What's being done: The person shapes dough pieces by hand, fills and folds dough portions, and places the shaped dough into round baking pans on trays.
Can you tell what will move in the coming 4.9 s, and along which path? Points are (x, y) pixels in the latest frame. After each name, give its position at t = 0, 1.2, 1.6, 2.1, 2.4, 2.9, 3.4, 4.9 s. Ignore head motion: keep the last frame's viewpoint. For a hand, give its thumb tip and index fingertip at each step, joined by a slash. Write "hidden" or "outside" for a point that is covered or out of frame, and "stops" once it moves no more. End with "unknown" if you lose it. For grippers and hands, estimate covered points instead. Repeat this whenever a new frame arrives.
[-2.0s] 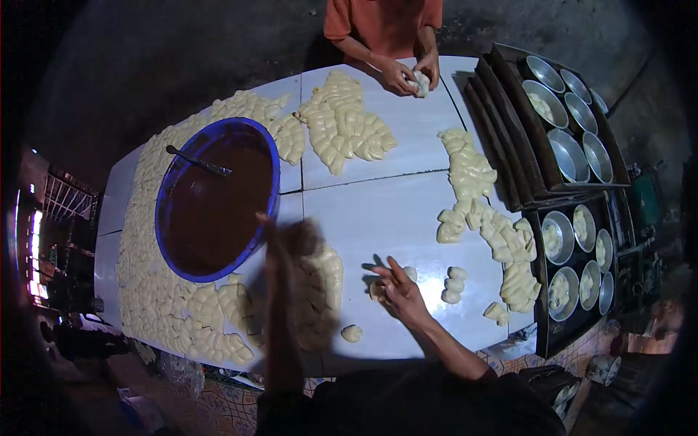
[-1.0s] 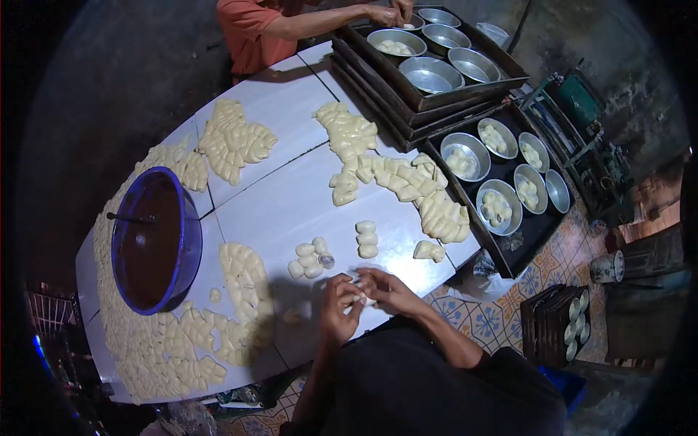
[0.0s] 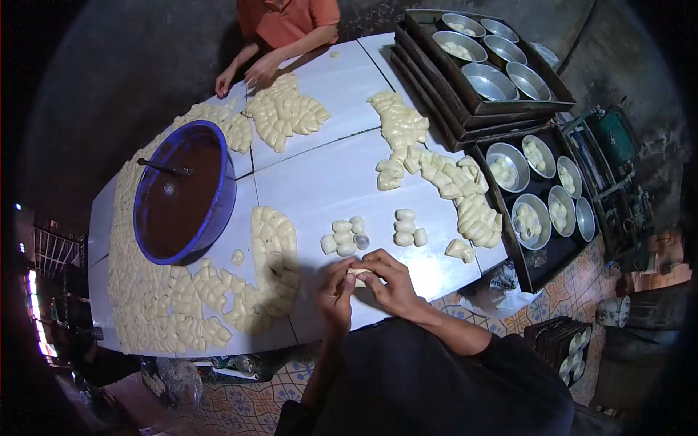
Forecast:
small filled dough piece: (360, 277) (259, 210) (346, 253) (382, 278) (398, 268) (420, 220) stops
small filled dough piece: (456, 249) (456, 249) (456, 249) (456, 249) (456, 249) (438, 260) (415, 273) (203, 178)
left hand: (348, 275)/(341, 258) (222, 198)/(252, 194) (343, 260)/(340, 241) (379, 272)/(364, 253) (385, 276)/(384, 247) (332, 245)/(320, 234) (414, 288)/(403, 250) (191, 166)/(209, 178)
right hand: (361, 273)/(352, 260) (317, 235)/(318, 213) (356, 268)/(352, 249) (388, 270)/(384, 256) (404, 260)/(394, 245) (434, 229)/(431, 206) (421, 273)/(424, 259) (336, 252)/(335, 206)

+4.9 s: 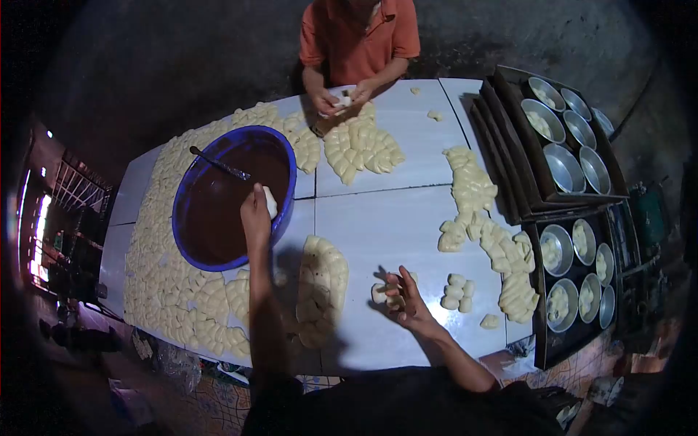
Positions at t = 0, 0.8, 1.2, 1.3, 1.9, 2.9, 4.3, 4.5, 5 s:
small filled dough piece: (269, 202) (412, 310) (421, 327) (420, 329) hidden hidden hidden hidden hidden
bunch of dough balls with a dark spot: (392, 291) (392, 291) (392, 291) (392, 291) (404, 290) (446, 314) hidden (611, 168) (619, 190)
bunch of pale dough balls: (457, 292) (457, 292) (457, 292) (457, 292) (450, 295) (522, 327) hidden hidden hidden
dark baking tray with six round pans: (563, 137) (563, 137) (563, 137) (563, 137) (563, 137) (563, 137) (565, 144) (560, 143) (585, 163)
left hand: (258, 186)/(273, 200) (408, 317)/(408, 302) (423, 326)/(420, 320) (427, 333)/(424, 318) (422, 304)/(409, 274) (455, 291)/(467, 298) (618, 172)/(607, 153) (586, 141)/(578, 121) (554, 177)/(548, 156)
right hand: (397, 316)/(401, 265) (418, 317)/(416, 305) (431, 321)/(429, 305) (427, 325)/(420, 307) (454, 297)/(441, 278) (546, 320)/(538, 309) (622, 189)/(626, 196) (617, 190)/(620, 195) (642, 212)/(645, 211)

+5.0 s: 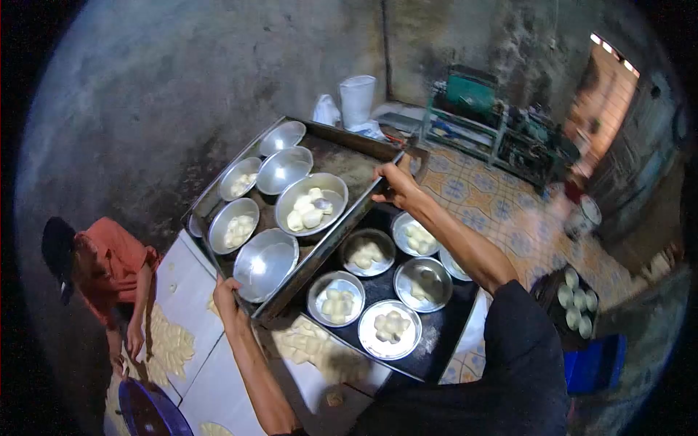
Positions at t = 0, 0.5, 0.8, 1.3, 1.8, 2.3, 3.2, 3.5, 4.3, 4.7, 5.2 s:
bunch of dough balls with a dark spot: (310, 209) (475, 292) (456, 293) stops
dark baking tray with six round pans: (286, 205) (405, 281) (401, 286) (395, 296) stops
small filled dough piece: (335, 399) (335, 399) (334, 399) (332, 400) (303, 416) outside outside (158, 434) outside outside outside
small filled dough piece: hidden hidden hidden hidden (367, 394) (264, 431) stops
left hand: (238, 284)/(230, 264) (387, 363)/(367, 346) (390, 354)/(371, 344) (324, 405)/(310, 397) (298, 424)/(294, 413) outside outside (138, 430)/(152, 425) outside outside outside
right hand: (376, 174)/(390, 158) (526, 244)/(528, 248) (499, 254)/(501, 239) (399, 383)/(383, 371) (357, 399)/(361, 395) outside/(251, 433) outside outside/(196, 429) outside outside outside

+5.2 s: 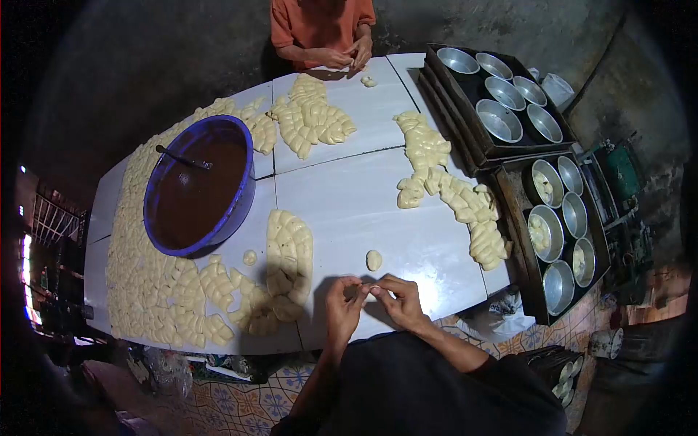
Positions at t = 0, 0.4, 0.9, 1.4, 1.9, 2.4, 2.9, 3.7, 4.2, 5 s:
small filled dough piece: (365, 290) (353, 274) (353, 272) stops
small filled dough piece: (374, 259) (374, 259) (362, 270) (348, 268) (232, 198) (327, 246) (364, 292) (359, 254) stops
small filled dough piece: hidden hidden hidden hidden hidden hidden (407, 198) (407, 198) (409, 198) (344, 277)
left hand: (366, 284)/(364, 286) (348, 295)/(336, 272) (350, 282)/(344, 265) (297, 270)/(334, 255) (213, 161)/(232, 186) (320, 253)/(320, 239) (361, 290)/(345, 272) (342, 280)/(342, 274) (333, 282)/(326, 271) (323, 269)/(332, 259)
right hand: (371, 290)/(367, 276) (361, 288)/(347, 269) (362, 280)/(358, 257) (334, 283)/(321, 238) (327, 253)/(328, 215) (342, 260)/(335, 243) (366, 285)/(360, 275) (364, 259)/(352, 246) (407, 211)/(414, 195) (442, 268)/(447, 261)

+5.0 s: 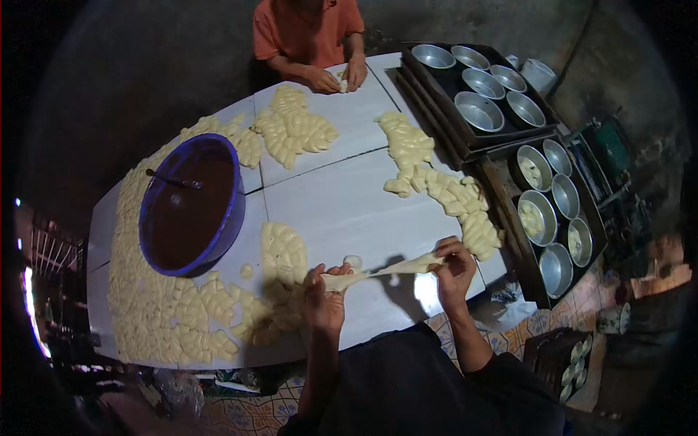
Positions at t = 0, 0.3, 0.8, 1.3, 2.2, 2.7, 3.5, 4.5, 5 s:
small filled dough piece: (338, 281) (335, 292) (339, 285) (227, 207) (331, 270) (348, 285) (354, 248) stops
small filled dough piece: (425, 263) (409, 223) (409, 223) (409, 223) (409, 223) (409, 223) (406, 210) (263, 221) (242, 212)
left hand: (317, 276)/(324, 265) (291, 278)/(318, 263) (337, 286)/(332, 279) (192, 206)/(220, 198) (330, 274)/(327, 260) (349, 283)/(322, 261) (334, 279)/(321, 266) (206, 231)/(244, 205) (231, 206)/(247, 207)
right hand: (433, 263)/(437, 256) (372, 289)/(362, 269) (334, 268)/(326, 262) (319, 280)/(309, 229) (340, 272)/(333, 265) (349, 275)/(346, 256) (403, 229)/(396, 205) (318, 278)/(319, 227) (317, 245)/(317, 226)

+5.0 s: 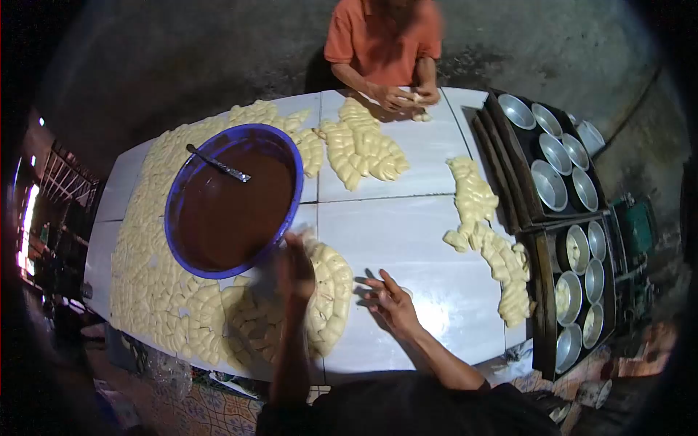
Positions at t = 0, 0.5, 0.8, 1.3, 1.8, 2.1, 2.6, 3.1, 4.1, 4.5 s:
small filled dough piece: (302, 237) (394, 330) (409, 346) (414, 316) (412, 315) hidden hidden hidden hidden hidden
small filled dough piece: (455, 240) (455, 240) (455, 240) (455, 240) (455, 234) (421, 294) (401, 336) (273, 228) (406, 328) (418, 327)
left hand: (293, 230)/(305, 229) (390, 331)/(389, 314) (403, 332)/(399, 331) (388, 328)/(377, 311) (379, 315)/(369, 298) (432, 331)/(404, 285) (389, 332)/(395, 317) (259, 183)/(273, 216) (408, 329)/(404, 316) (396, 327)/(389, 306)
right hand: (377, 291)/(377, 268) (401, 327)/(398, 317) (412, 345)/(408, 335) (420, 322)/(421, 307) (455, 245)/(450, 231) (423, 293)/(433, 277) (397, 347)/(390, 323) (378, 313)/(387, 266) (413, 329)/(410, 319) (418, 326)/(412, 311)

